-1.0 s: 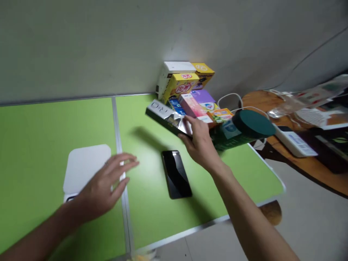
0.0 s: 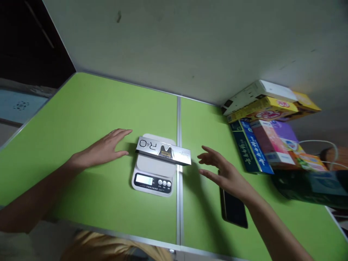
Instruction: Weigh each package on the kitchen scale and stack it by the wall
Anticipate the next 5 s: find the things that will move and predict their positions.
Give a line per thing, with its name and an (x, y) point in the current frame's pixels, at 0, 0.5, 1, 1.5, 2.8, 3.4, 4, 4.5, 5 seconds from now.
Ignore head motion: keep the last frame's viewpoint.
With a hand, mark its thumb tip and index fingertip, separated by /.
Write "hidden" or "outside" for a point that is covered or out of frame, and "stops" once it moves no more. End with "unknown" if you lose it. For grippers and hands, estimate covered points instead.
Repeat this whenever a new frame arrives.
silver and black R&O toothpaste box: (164, 151) (164, 152) (128, 106) (98, 75) hidden hidden (96, 71) stops
blue toothpaste box: (251, 146) (251, 146) (251, 146) (251, 146) (251, 146) (258, 157) (174, 149) (161, 149) (161, 149)
left hand: (128, 152)/(130, 131) (135, 156)/(139, 135) (105, 105)/(108, 95) (84, 75)/(84, 69) (232, 149)/(246, 149) (250, 158)/(276, 155) (154, 156)/(163, 135) (130, 158)/(136, 124) (126, 155)/(130, 125)
right hand: (198, 168)/(199, 146) (182, 167)/(183, 148) (138, 113)/(144, 106) (110, 82)/(111, 74) (247, 152)/(240, 148) (281, 181)/(291, 177) (208, 170)/(207, 149) (206, 170)/(207, 147) (196, 170)/(197, 147)

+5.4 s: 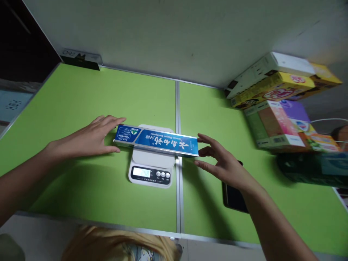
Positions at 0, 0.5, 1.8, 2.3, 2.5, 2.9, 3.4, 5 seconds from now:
silver and black R&O toothpaste box: (82, 59) (82, 59) (95, 71) (101, 86) (103, 88) (83, 63) (79, 50) hidden
blue toothpaste box: (157, 141) (153, 133) (115, 98) (114, 100) (117, 103) (98, 78) (92, 66) (83, 63)
left hand: (120, 150)/(124, 118) (115, 136)/(119, 120) (80, 79)/(80, 71) (86, 97)/(85, 78) (88, 100)/(91, 91) (71, 75)/(74, 67) (71, 66)/(68, 58) (215, 154)/(206, 152)
right hand: (195, 161)/(197, 135) (182, 144)/(183, 127) (110, 76)/(109, 69) (122, 97)/(125, 85) (131, 103)/(132, 93) (113, 81)/(114, 69) (106, 71)/(111, 62) unknown

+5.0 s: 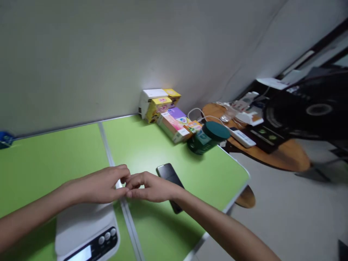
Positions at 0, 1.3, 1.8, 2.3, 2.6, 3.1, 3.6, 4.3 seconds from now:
pink toothpaste box: (173, 125) (148, 166) (91, 200) (91, 199) (91, 199) (93, 198) (21, 182) outside
left hand: (130, 189)/(127, 189) (129, 175)/(132, 153) (76, 227)/(75, 188) (34, 251)/(28, 199) (45, 244)/(40, 196) (54, 228)/(63, 198) outside outside

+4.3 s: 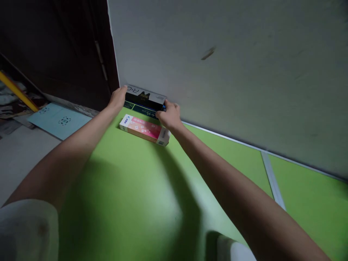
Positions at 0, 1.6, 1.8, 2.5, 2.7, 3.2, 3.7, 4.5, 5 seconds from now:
silver and black R&O toothpaste box: (145, 98) (136, 105) (129, 101) stops
pink toothpaste box: (145, 130) (135, 118) (143, 123) stops
left hand: (125, 86)/(128, 88) (123, 101)/(116, 96) (149, 129)/(149, 117) unknown
right hand: (157, 113)/(158, 102) (151, 127)/(154, 107) (179, 164)/(169, 144) unknown

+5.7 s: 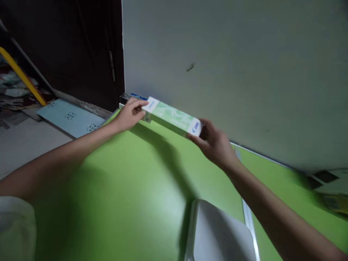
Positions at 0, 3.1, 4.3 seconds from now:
silver and black R&O toothpaste box: (125, 98) (148, 82) hidden
pink toothpaste box: (146, 117) (146, 95) hidden
light green toothpaste box: (172, 117) (145, 102) hidden
left hand: (143, 111)/(148, 104) (131, 75)/(130, 76) unknown
right hand: (185, 134)/(191, 124) (160, 92)/(163, 84) unknown

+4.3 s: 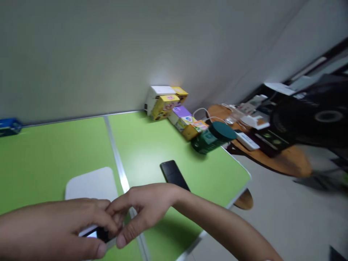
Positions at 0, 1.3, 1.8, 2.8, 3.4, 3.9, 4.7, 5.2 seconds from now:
yellow puff snack box with red logo: (164, 107) (171, 119) (101, 174) (92, 189) (47, 125) (39, 114) (34, 113) (34, 113)
left hand: (101, 250)/(120, 237) (161, 124)/(159, 113) (82, 197)/(80, 168) (67, 218)/(70, 180) (29, 161)/(25, 142) (50, 147)/(42, 134) (41, 148)/(42, 138) unknown
right hand: (120, 247)/(109, 237) (172, 125)/(170, 115) (121, 187)/(115, 169) (122, 201)/(119, 177) (52, 136)/(64, 131) (46, 125)/(57, 117) (59, 129)/(61, 128) (134, 183)/(133, 187)

